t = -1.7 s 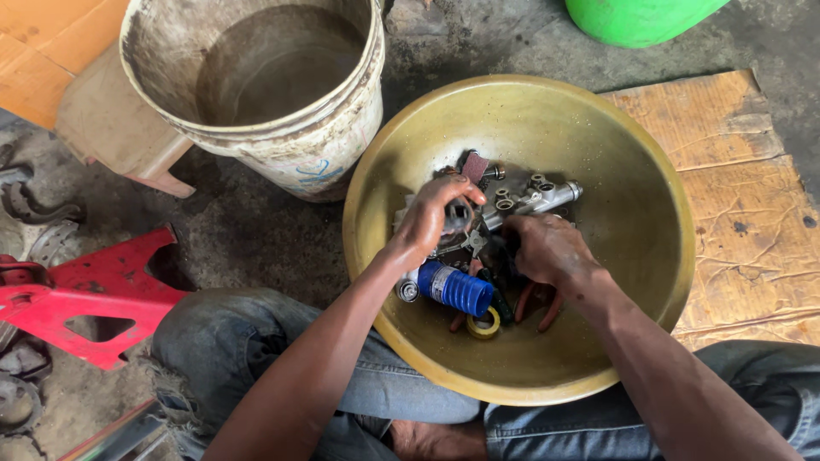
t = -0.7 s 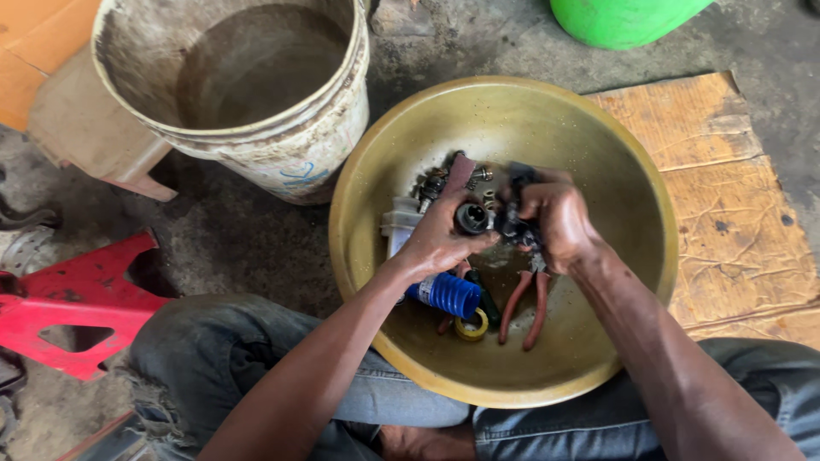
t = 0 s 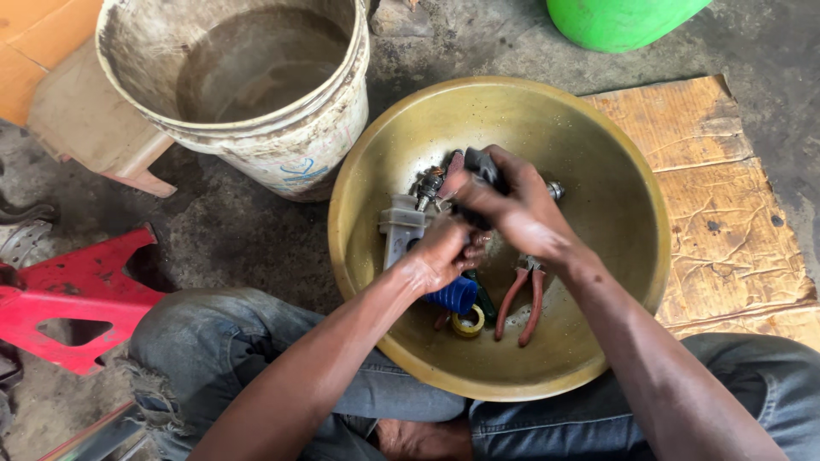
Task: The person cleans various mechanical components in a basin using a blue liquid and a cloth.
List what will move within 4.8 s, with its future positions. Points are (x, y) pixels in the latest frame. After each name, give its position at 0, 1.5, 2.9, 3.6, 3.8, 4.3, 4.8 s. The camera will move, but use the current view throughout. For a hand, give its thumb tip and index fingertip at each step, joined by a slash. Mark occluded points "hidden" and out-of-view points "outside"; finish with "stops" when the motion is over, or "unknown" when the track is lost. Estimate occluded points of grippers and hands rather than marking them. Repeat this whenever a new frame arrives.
small grey cylindrical piston with black end: hidden (445, 220) (455, 200) (457, 201) (454, 204) (453, 193) (450, 193)
black cloth rag: (482, 177) (483, 202) (585, 228) stops
maroon and teal sandpaper strip: (454, 169) (454, 169) (480, 188) (485, 179) (480, 186) stops
left hand: (482, 218)/(482, 224) (442, 179)/(464, 200) (442, 156)/(458, 163) (438, 173)/(450, 163) (437, 173)/(451, 161) (429, 175)/(452, 162) (431, 176)/(454, 170)
right hand: (457, 184)/(467, 173) (473, 213)/(464, 195) (493, 212)/(471, 187) (495, 214)/(466, 192) (494, 215)/(467, 190) (503, 223)/(465, 193) (500, 235)/(460, 202)

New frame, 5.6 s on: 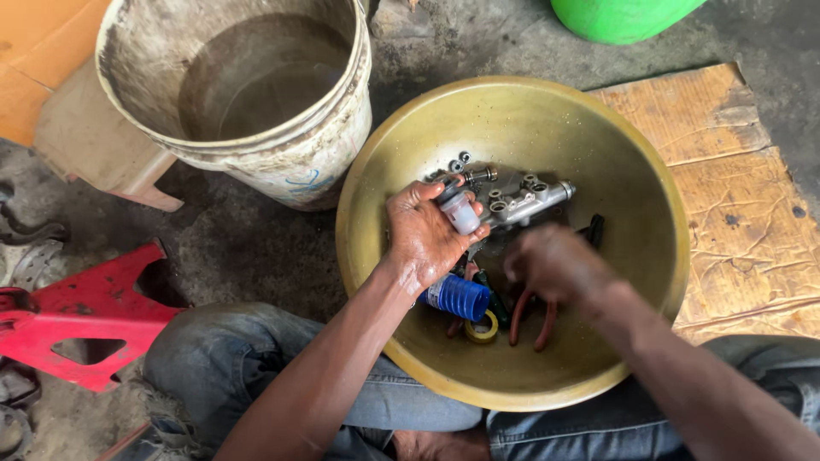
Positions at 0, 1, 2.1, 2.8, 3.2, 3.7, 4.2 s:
small grey cylindrical piston with black end: (459, 209) (451, 201) (459, 219) (477, 221) (444, 189) (420, 197) (454, 218)
black cloth rag: (592, 232) (592, 232) (499, 215) (578, 200) (588, 254) stops
maroon and teal sandpaper strip: hidden (471, 214) (492, 292) stops
blue ribbed plastic bottle: (456, 297) (456, 297) (456, 297) (456, 297) (456, 297) (472, 277) (576, 268)
left hand: (434, 184)/(457, 181) (443, 181)/(457, 179) (462, 197)/(472, 198) (478, 196)/(476, 190) (465, 214)/(458, 177) (428, 175)/(429, 166) (455, 191)/(464, 193)
right hand: (536, 274)/(513, 273) (506, 261)/(466, 234) (475, 241)/(469, 220) (551, 226)/(555, 180) (506, 292)/(487, 245) (481, 305)/(456, 254) (545, 262)/(561, 227)

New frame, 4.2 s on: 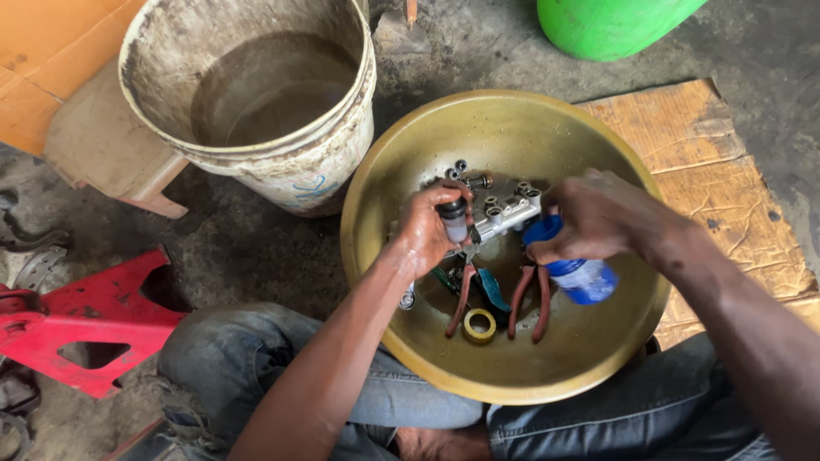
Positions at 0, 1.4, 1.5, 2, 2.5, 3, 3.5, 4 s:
small grey cylindrical piston with black end: (454, 219) (450, 193) (433, 226) (472, 219) (524, 206) (498, 179) (520, 208) (545, 175)
blue ribbed plastic bottle: (570, 261) (502, 273) (503, 273) (514, 264) stops
left hand: (455, 194)/(463, 196) (454, 219)/(452, 183) (441, 229)/(449, 202) (470, 239)/(479, 210) (442, 207)/(445, 198) (446, 206)/(448, 202) stops
right hand: (541, 258)/(555, 226) (489, 264)/(496, 224) (491, 251)/(496, 214) (488, 244)/(480, 203) (511, 209)/(518, 190) (514, 183)/(513, 181) (533, 197)/(526, 194) (558, 150)/(544, 173)

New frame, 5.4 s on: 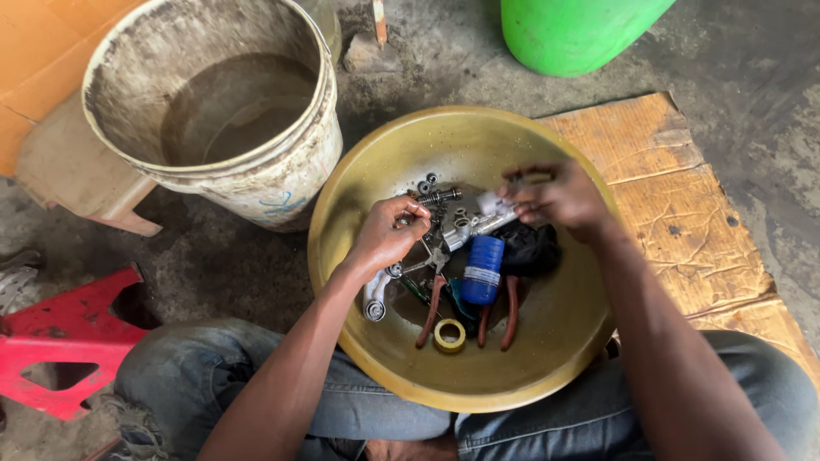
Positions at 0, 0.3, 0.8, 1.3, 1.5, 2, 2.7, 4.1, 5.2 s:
small grey cylindrical piston with black end: (500, 200) (503, 202) (502, 184) (491, 208) (500, 168) (504, 177) (506, 183) (499, 177) (439, 207)
left hand: (428, 221)/(428, 219) (429, 221)/(428, 218) (429, 227)/(428, 224) (432, 220)/(432, 216) (428, 221)/(429, 218) (430, 217)/(430, 214) (430, 224)/(432, 220) (432, 222)/(435, 212) (436, 231)/(436, 201)
right hand: (509, 196)/(510, 178) (510, 197)/(510, 175) (517, 184)/(503, 164) (494, 201)/(502, 182) (521, 167)/(513, 148) (515, 172)/(497, 155) (518, 181)/(503, 161) (510, 175)/(495, 164) (489, 226)/(490, 207)

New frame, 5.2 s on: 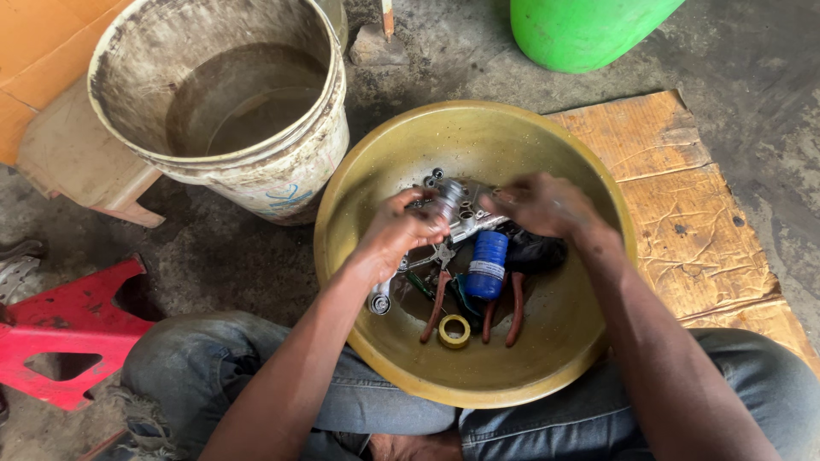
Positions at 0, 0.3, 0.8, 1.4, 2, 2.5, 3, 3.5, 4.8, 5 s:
small grey cylindrical piston with black end: (443, 202) (417, 203) (433, 219) (429, 214) (425, 213) (422, 212) (420, 212) (419, 211) (488, 187) (489, 180)
black cloth rag: (536, 251) (515, 246) (466, 200) (463, 192) (432, 217) (481, 179) (430, 222) (508, 195) (543, 263) (543, 263)
left hand: (441, 227)/(441, 197) (425, 197)/(429, 195) (430, 204)/(440, 207) (402, 182)/(441, 188) (398, 182)/(443, 193) (398, 184)/(440, 211) (412, 202)/(453, 207) (393, 196)/(431, 195) (410, 186)/(416, 201) (412, 190)/(415, 205)
right hand: (494, 222)/(494, 203) (510, 261)/(512, 223) (483, 229)/(478, 207) (457, 209)/(461, 188) (449, 245)/(427, 212) (487, 200)/(479, 174) (431, 227)/(444, 209) (512, 159)/(517, 176) (494, 193)/(483, 175) (499, 183)/(497, 174)

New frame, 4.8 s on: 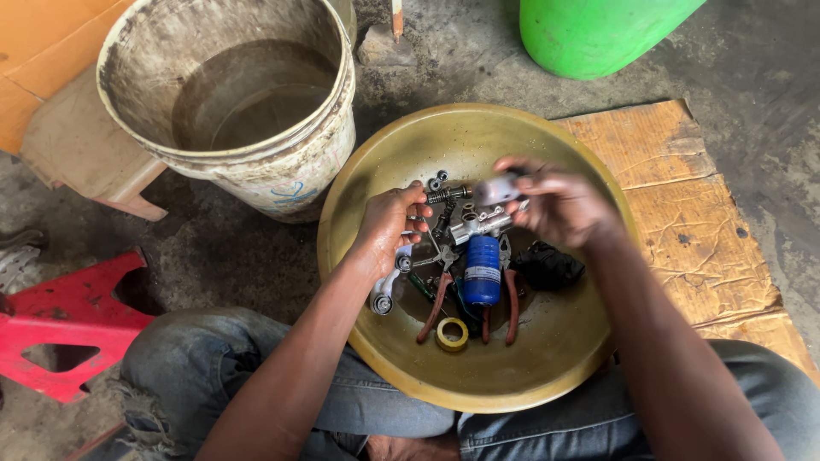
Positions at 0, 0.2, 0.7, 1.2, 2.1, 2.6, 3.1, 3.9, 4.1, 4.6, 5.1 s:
small grey cylindrical piston with black end: (497, 190) (497, 183) (472, 201) (485, 226) (484, 205) (493, 226) (500, 222) (514, 200) (490, 201) (515, 191) (476, 206)
silver master cylinder body: (487, 224) (487, 224) (487, 224) (487, 224) (487, 224) (478, 219) (474, 227) (452, 266) (451, 266) (457, 263) (460, 257)
left hand: (418, 186)/(423, 201) (420, 191)/(422, 205) (423, 192)/(425, 203) (426, 194)/(430, 205) (456, 244)/(445, 236) (450, 242)/(458, 203) (452, 234)/(448, 208) (436, 195)/(463, 216) stops
right hand: (503, 196)/(492, 177) (508, 187)/(505, 177) (490, 197)/(480, 178) (477, 224)/(479, 215) (487, 216)/(484, 200) (489, 225)/(498, 204) (505, 212)/(501, 198) (514, 198)/(492, 186) (497, 189)/(486, 180) (518, 172)/(499, 170) (486, 192)/(487, 183)

